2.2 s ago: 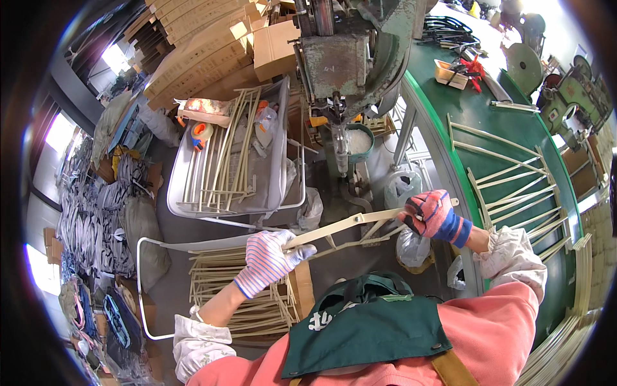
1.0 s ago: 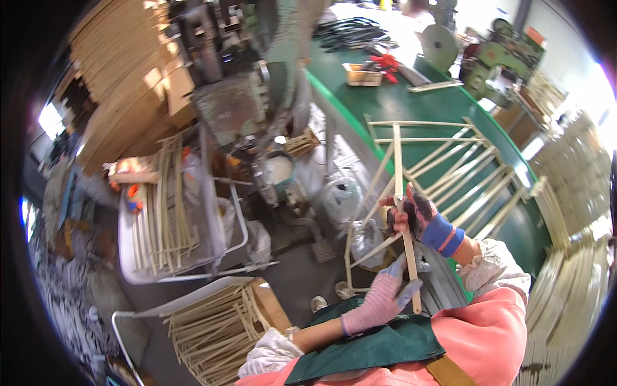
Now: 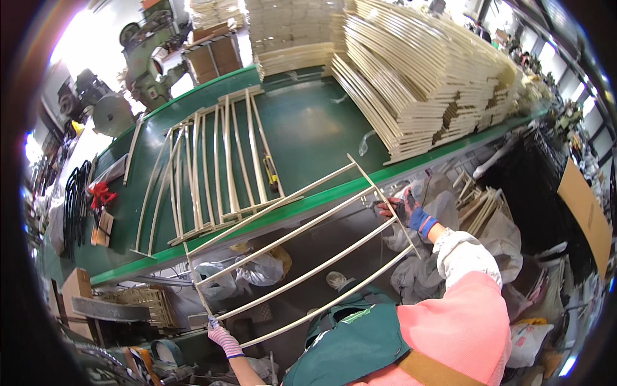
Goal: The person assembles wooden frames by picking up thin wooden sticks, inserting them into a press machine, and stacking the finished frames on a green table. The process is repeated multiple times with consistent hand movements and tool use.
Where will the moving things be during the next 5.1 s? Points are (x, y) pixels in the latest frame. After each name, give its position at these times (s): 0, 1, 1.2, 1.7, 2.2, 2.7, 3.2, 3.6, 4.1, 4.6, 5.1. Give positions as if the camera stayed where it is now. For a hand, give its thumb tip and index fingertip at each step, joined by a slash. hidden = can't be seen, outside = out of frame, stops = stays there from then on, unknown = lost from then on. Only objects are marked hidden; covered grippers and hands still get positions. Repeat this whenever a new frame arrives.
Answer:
cream four-rung hinged frame: (301, 248) (475, 236) (500, 254) (527, 259) (533, 255) (534, 252) (532, 248) (538, 248) (546, 233) (527, 237) (512, 237)
left hand: (208, 315)/(215, 316) (283, 239)/(285, 241) (309, 238)/(311, 242) (339, 250)/(341, 256) (377, 248)/(378, 251) (430, 186)/(429, 183) (453, 200)/(453, 193) (460, 209)/(453, 210) (520, 187)/(517, 173) (475, 249)/(472, 242) (451, 265)/(450, 259)
right hand: (408, 187)/(384, 198) (486, 270)/(466, 269) (511, 278)/(489, 271) (525, 277)/(516, 270) (541, 282)/(548, 256) (525, 304)/(518, 295) (501, 319)/(499, 316) (503, 331)/(500, 330) (498, 300)/(494, 298) (472, 289)/(472, 286) (468, 265)/(465, 264)

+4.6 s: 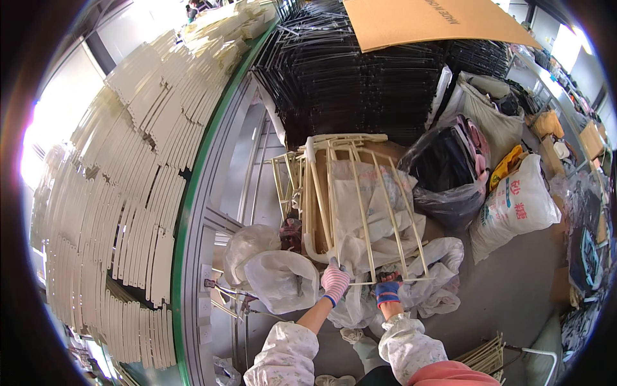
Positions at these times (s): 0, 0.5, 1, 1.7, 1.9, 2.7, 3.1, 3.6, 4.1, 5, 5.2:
cream four-rung hinged frame: (376, 212) (364, 209) (321, 260) hidden hidden hidden hidden hidden hidden hidden hidden
left hand: (342, 269)/(333, 262) (334, 325)/(328, 316) outside outside outside unknown
right hand: (400, 275)/(396, 273) (369, 255)/(364, 261) (281, 379)/(282, 379) outside unknown

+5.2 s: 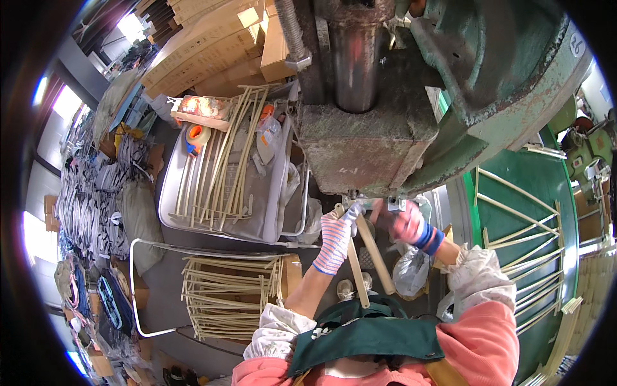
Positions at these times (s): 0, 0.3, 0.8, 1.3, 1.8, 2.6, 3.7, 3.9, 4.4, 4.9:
cream two-rung half frame: (353, 259) (342, 263) (335, 265) (305, 281) (255, 342) (304, 331) (323, 245) (321, 246) (318, 241) (322, 238)
cream two-rung half frame: (375, 253) (377, 246) (374, 243) (376, 239) (379, 229) (379, 229) (381, 236) stops
left hand: (357, 205)/(358, 213) (357, 209)/(359, 214) (349, 214)/(350, 220) (278, 241)/(289, 241) (144, 378)/outside (321, 322)/(327, 309) (333, 238)/(338, 219) (335, 237)/(341, 221) (332, 235)/(339, 222) (329, 235)/(329, 242)
right hand: (389, 222)/(381, 211) (378, 202)/(370, 191) (377, 197)/(369, 190) (354, 197)/(350, 192) (328, 261)/(334, 255) (329, 315)/(318, 300) (375, 228)/(362, 202) (377, 226)/(365, 198) (378, 229)/(359, 198) (377, 225)/(371, 209)

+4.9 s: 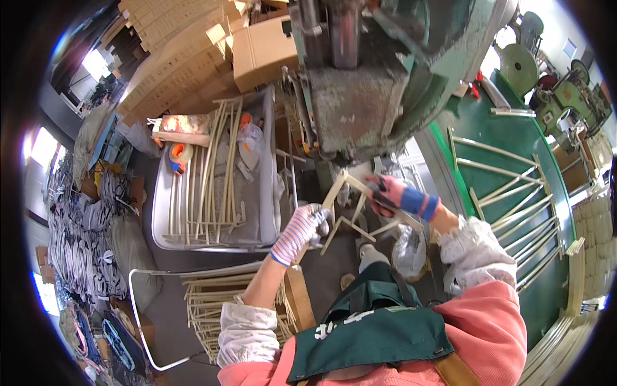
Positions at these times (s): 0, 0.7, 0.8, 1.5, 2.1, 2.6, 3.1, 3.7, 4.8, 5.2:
cream two-rung half frame: (323, 217) (322, 206) (323, 206) (308, 257) (374, 289) (402, 261) (381, 207) (376, 204) stops
cream two-rung half frame: (376, 207) (373, 206) (373, 207) (333, 284) (343, 286) (350, 278) (350, 221) (338, 235) (341, 234) (342, 231)
left hand: (329, 212)/(330, 220) (322, 210)/(324, 216) (322, 209)/(323, 216) (231, 245)/(223, 249) (279, 330)/(277, 330) (371, 250)/(374, 261) (351, 178)/(350, 189) (348, 192)/(347, 202) (343, 197)/(347, 193) (342, 193)/(342, 181)
right hand: (371, 195)/(363, 183) (383, 197)/(380, 205) (383, 197)/(380, 205) (425, 205)/(414, 200) (456, 229)/(448, 214) (391, 236)/(385, 229) (368, 190)/(362, 184) (362, 182)/(357, 181) (365, 174)/(361, 172) (353, 178)/(348, 182)

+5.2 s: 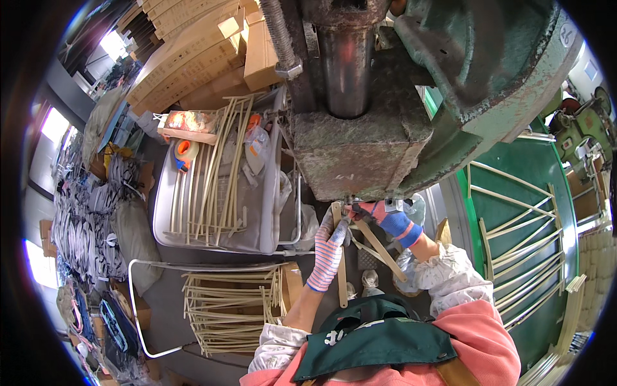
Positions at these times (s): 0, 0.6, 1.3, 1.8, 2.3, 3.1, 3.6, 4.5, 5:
cream two-rung half frame: (378, 248) (378, 244) (376, 246) (372, 251) (374, 266) (375, 250) (377, 244) (392, 237) (392, 239)
cream two-rung half frame: (340, 257) (341, 254) (328, 255) (316, 258) (317, 251) (321, 250) (317, 255) stops
left hand: (344, 221)/(345, 207) (344, 217)/(349, 211) (346, 217)/(349, 214) (345, 219)/(350, 207) (347, 212)/(352, 201) (346, 208)/(352, 206) stops
right hand: (358, 204)/(352, 206) (355, 216)/(350, 203) (350, 203)/(346, 207) (355, 201)/(348, 201) (348, 217)/(349, 198) (365, 236)/(360, 208) (373, 236)/(366, 217) (366, 221)/(353, 213) (362, 225)/(353, 205)

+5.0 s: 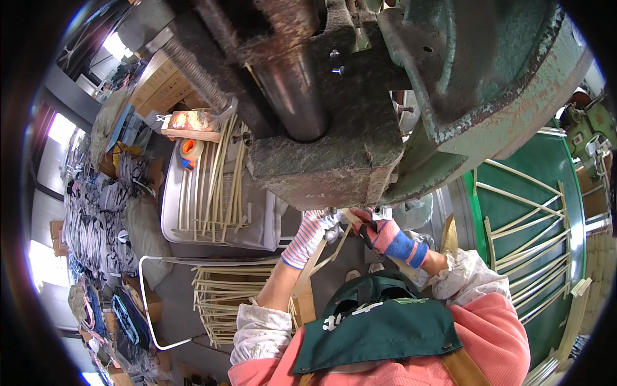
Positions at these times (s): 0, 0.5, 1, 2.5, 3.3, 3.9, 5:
cream two-rung half frame: (381, 246) (382, 243) (381, 240) (377, 243) (368, 229) (372, 234) (395, 298)
cream two-rung half frame: (314, 256) (316, 255) (321, 255) (308, 255) (324, 245) (312, 240) (318, 314)
left hand: (338, 209)/(338, 219) (338, 217)/(342, 226) (339, 222)/(342, 222) (338, 213)/(339, 224) (325, 255)/(328, 249) (306, 246)/(308, 252) (302, 339)/(293, 332)
right hand: (358, 225)/(349, 206) (354, 219)/(349, 207) (359, 216)/(356, 201) (353, 204)/(349, 221) (374, 234)/(373, 240) (383, 229)/(381, 236) (421, 313)/(422, 306)

